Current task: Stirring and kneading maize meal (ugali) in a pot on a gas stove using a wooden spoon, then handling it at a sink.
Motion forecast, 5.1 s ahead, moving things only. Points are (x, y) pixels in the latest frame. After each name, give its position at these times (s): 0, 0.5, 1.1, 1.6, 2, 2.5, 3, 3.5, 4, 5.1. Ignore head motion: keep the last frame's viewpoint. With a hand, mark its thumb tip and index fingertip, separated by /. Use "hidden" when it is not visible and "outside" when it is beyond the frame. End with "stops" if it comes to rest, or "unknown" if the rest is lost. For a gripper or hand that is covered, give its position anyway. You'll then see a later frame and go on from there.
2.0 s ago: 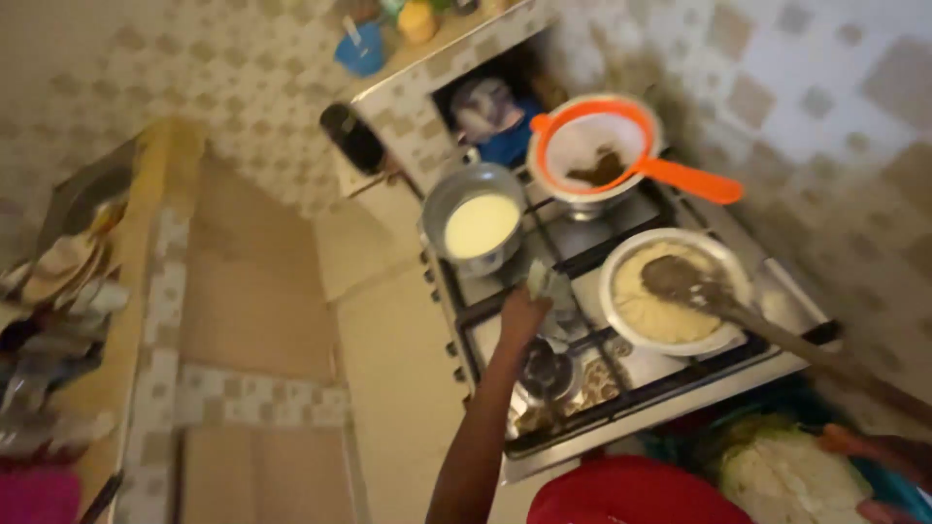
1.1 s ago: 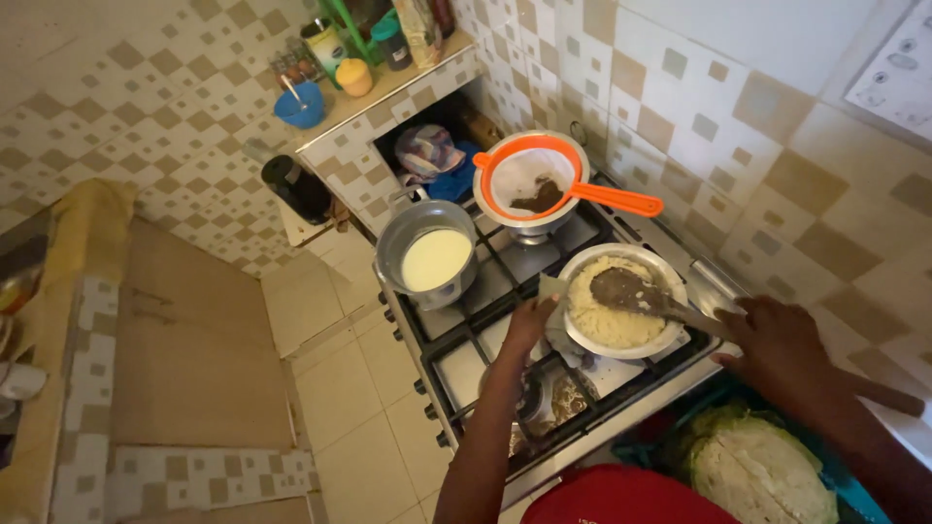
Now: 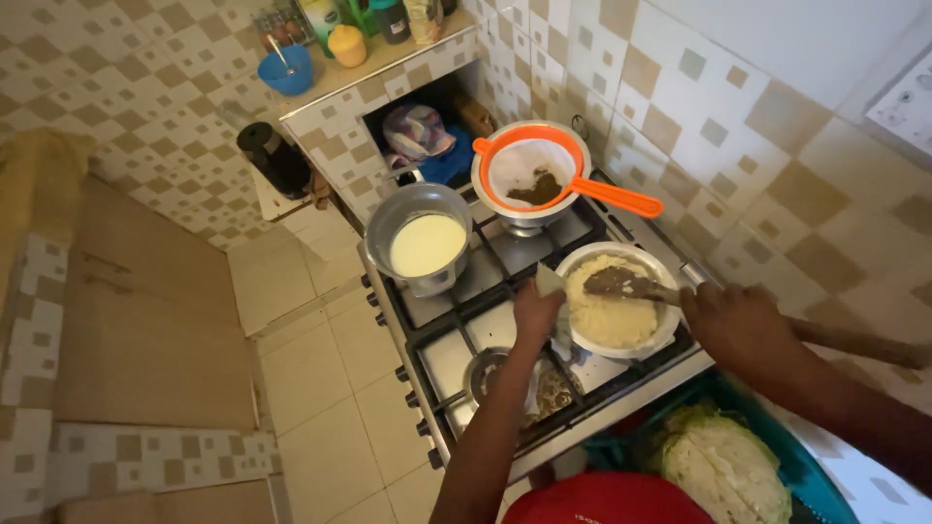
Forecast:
long wooden spoon: (750, 319) (730, 239) (683, 221) (715, 296) (664, 319) (646, 372) (652, 327) (682, 310) (676, 348) (695, 168)
aluminium ugali pot: (616, 300) (615, 297) (606, 287) (597, 272) (596, 273) (595, 280) (601, 283) (602, 284) (593, 285) (613, 291)
lump of ugali dough: (612, 307) (608, 297) (608, 302) (627, 320) (607, 309) (601, 303) (596, 282) (605, 299) (605, 301) (608, 293)
right hand: (705, 329)/(688, 292) (717, 260)/(719, 261) (702, 235)/(713, 240) (751, 327)/(767, 338) (689, 345)/(704, 376) (646, 355)/(640, 398) (664, 361)/(680, 385) (679, 326)/(698, 338) (642, 330)/(669, 357) (695, 171)/(685, 178)

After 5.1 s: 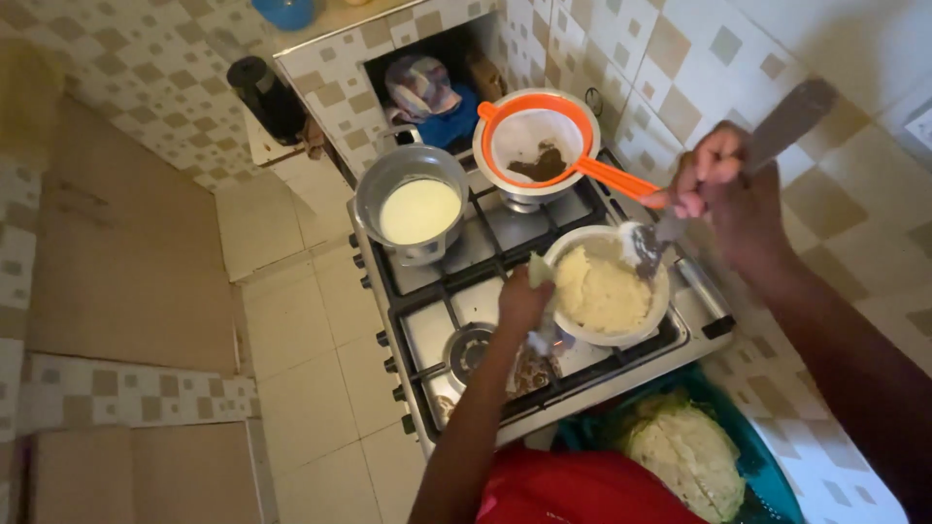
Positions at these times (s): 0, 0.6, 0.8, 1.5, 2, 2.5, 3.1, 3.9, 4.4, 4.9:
long wooden spoon: (714, 178) (714, 205) (680, 214) (675, 209) (597, 231) (658, 236) (740, 212) (642, 196) (708, 270) (687, 220)
small grey-green cloth: (540, 277) (517, 252) (546, 252) (544, 257) (539, 255) (538, 255) (537, 262) stops
aluminium ugali pot: (606, 285) (605, 265) (612, 268) (612, 269) (605, 269) (600, 278) (608, 284) (605, 281) (606, 285) (612, 286)
lump of ugali dough: (601, 291) (602, 272) (606, 273) (603, 273) (592, 288) (592, 282) (595, 278) (585, 274) (595, 283) (604, 289)
left hand: (548, 284)/(534, 277) (530, 257)/(517, 257) (555, 256)/(541, 258) (557, 269)/(546, 267) (550, 264)/(534, 259) (549, 266)/(531, 260) (550, 274)/(531, 261) (547, 267)/(531, 264) (549, 269)/(531, 263) (555, 270)/(535, 262)
right hand: (711, 176)/(699, 180) (708, 194)/(706, 193) (655, 199)/(670, 226) (639, 212)/(648, 230) (574, 233)/(588, 244) (638, 241)/(631, 238) (758, 193)/(735, 198) (639, 187)/(630, 199) (703, 248)/(728, 246) (669, 219)/(673, 222)

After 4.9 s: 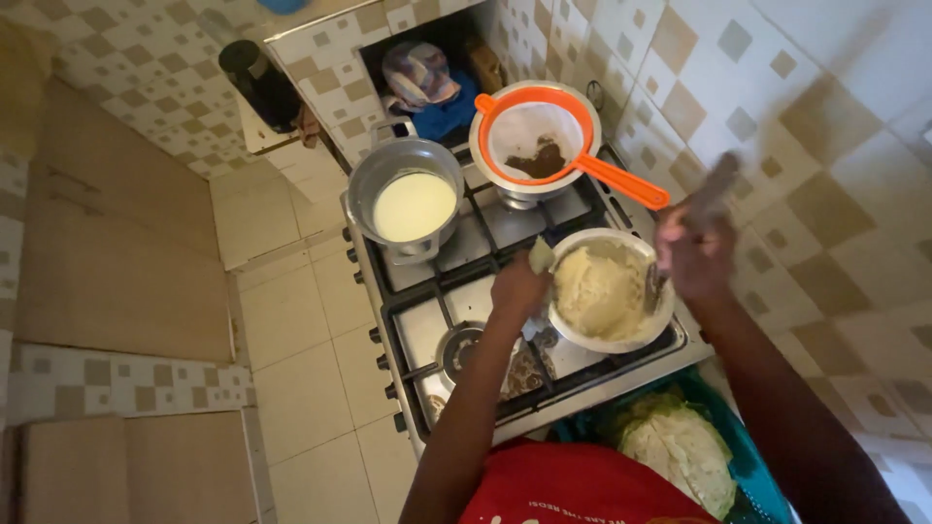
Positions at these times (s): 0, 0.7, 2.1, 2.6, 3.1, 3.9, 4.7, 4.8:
long wooden spoon: (689, 226) (562, 259) (637, 301) (654, 292) (672, 282) (661, 270) (664, 237) (651, 249)
small grey-green cloth: (540, 261) (531, 264) (325, 387) (393, 436) (375, 449) (527, 280) (535, 275) (535, 275)
lump of ugali dough: (600, 293) (630, 285) (602, 281) (602, 281) (602, 281) (587, 278) (593, 285) (581, 278)
left hand: (551, 272)/(531, 261) (543, 278)/(528, 268) (341, 373)/(322, 365) (398, 439)/(391, 412) (395, 436)/(395, 428) (530, 274)/(520, 276) (544, 283)/(528, 280) (541, 283)/(528, 279)
right hand: (670, 224)/(674, 227) (542, 266)/(551, 258) (721, 274)/(700, 282) unknown

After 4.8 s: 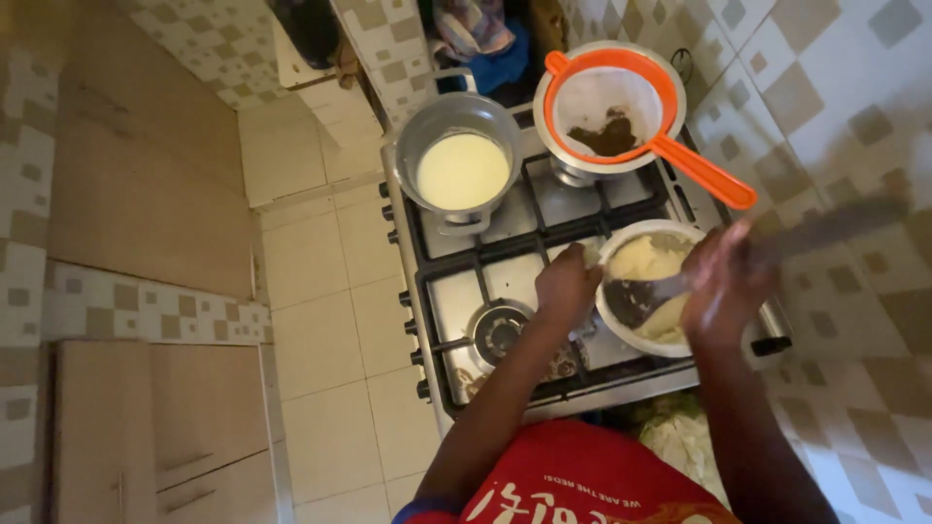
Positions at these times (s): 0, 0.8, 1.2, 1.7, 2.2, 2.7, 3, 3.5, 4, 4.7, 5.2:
long wooden spoon: (750, 255) (814, 260) (770, 305) (702, 378) (804, 203) (824, 306) (728, 319) (648, 350) (760, 270) (846, 269) (716, 236)
small grey-green cloth: (591, 259) (581, 264) (590, 261) (598, 267) (601, 258) (602, 258) (606, 258) (609, 259) (613, 263) (584, 267) (620, 273)
aluminium ugali pot: (663, 288) (670, 290) (668, 286) (672, 285) (670, 287) (670, 290) (669, 284) (673, 284) (673, 290) (673, 290) (687, 288)
lump of ugali dough: (652, 272) (658, 294) (650, 289) (652, 277) (662, 297) (656, 292) (653, 287) (652, 279) (663, 289) stops
left hand: (597, 268)/(582, 262) (578, 264)/(551, 248) (597, 278)/(586, 257) (603, 284)/(590, 265) (601, 284)/(589, 252) (602, 288)/(592, 254) (605, 290)/(594, 254) (609, 290)/(596, 254) (611, 290)/(598, 253) (573, 279)/(586, 274) (619, 302)/(611, 263)
right hand: (759, 228)/(725, 271) (848, 243)/(808, 276) (726, 309)/(742, 326) (664, 392)/(701, 407) (764, 189)/(793, 221) (793, 269)/(785, 280) (706, 299)/(714, 310) (624, 374)/(648, 367) (727, 256)/(721, 275) (874, 274)/(815, 262) (702, 216)/(702, 221)

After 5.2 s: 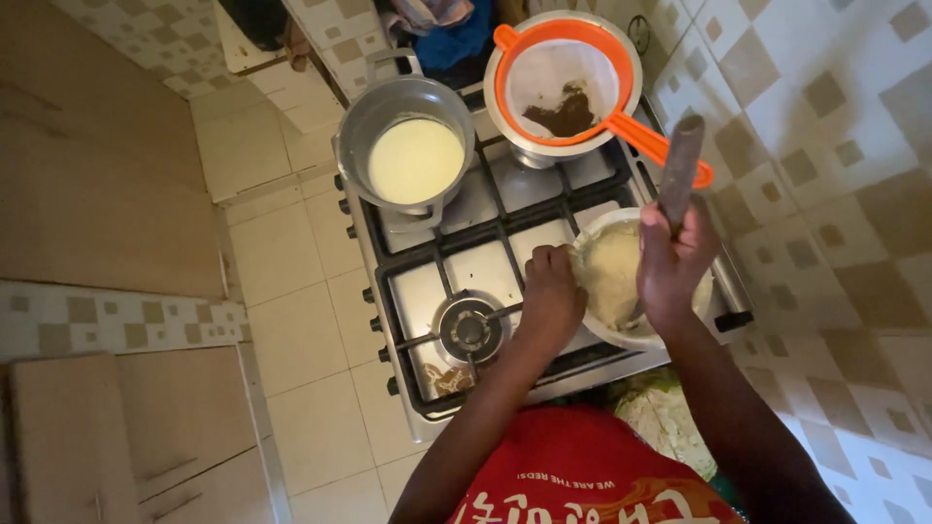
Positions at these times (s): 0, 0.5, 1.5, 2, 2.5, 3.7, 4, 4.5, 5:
long wooden spoon: (664, 226) (632, 242) (781, 242) (690, 174) (755, 248) (682, 265) (831, 272) (555, 307) (713, 397)
small grey-green cloth: (577, 262) (528, 203) (558, 244) (557, 241) (555, 238) stops
aluminium ugali pot: (641, 278) (629, 270) (623, 273) (619, 269) (629, 274) (622, 276) (625, 276) (616, 276) (612, 273)
lump of ugali dough: (616, 275) (604, 275) (612, 273) (603, 259) (624, 266) (610, 257) (618, 284) (602, 263) (598, 280)
left hand: (577, 293)/(567, 252) (540, 227)/(519, 202) (570, 254)/(552, 243) (571, 247)/(549, 236) (568, 247)/(552, 236) (569, 252)/(546, 236) (564, 250)/(546, 235) (561, 254)/(538, 236) (561, 252)/(538, 239)
right hand: (649, 206)/(649, 210) (612, 238)/(618, 244) (830, 206)/(773, 229) (689, 142)/(683, 161) (796, 223)/(730, 239) (672, 251)/(686, 226) (835, 248)/(801, 266) (550, 293)/(556, 288) (711, 393)/(703, 404)

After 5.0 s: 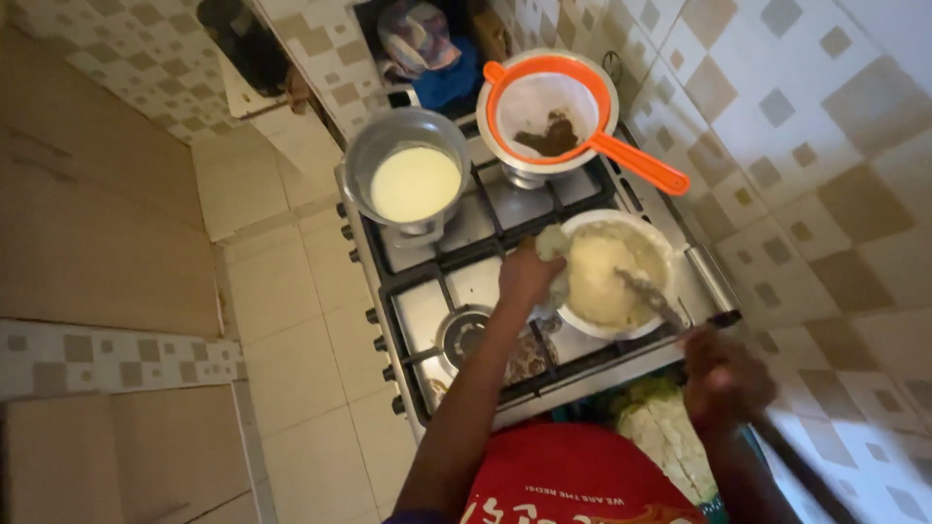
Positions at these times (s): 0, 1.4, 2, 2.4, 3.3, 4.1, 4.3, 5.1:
long wooden spoon: (721, 378) (814, 385) (772, 355) (768, 321) (589, 267) (771, 225) (736, 211) (780, 284)
right hand: (718, 374)/(711, 387) (848, 407)/(818, 412) (811, 331)/(764, 335) (857, 313)/(817, 309) (587, 288)/(593, 275) (802, 205)/(774, 213) (698, 214)/(694, 244) (778, 267)/(747, 273)

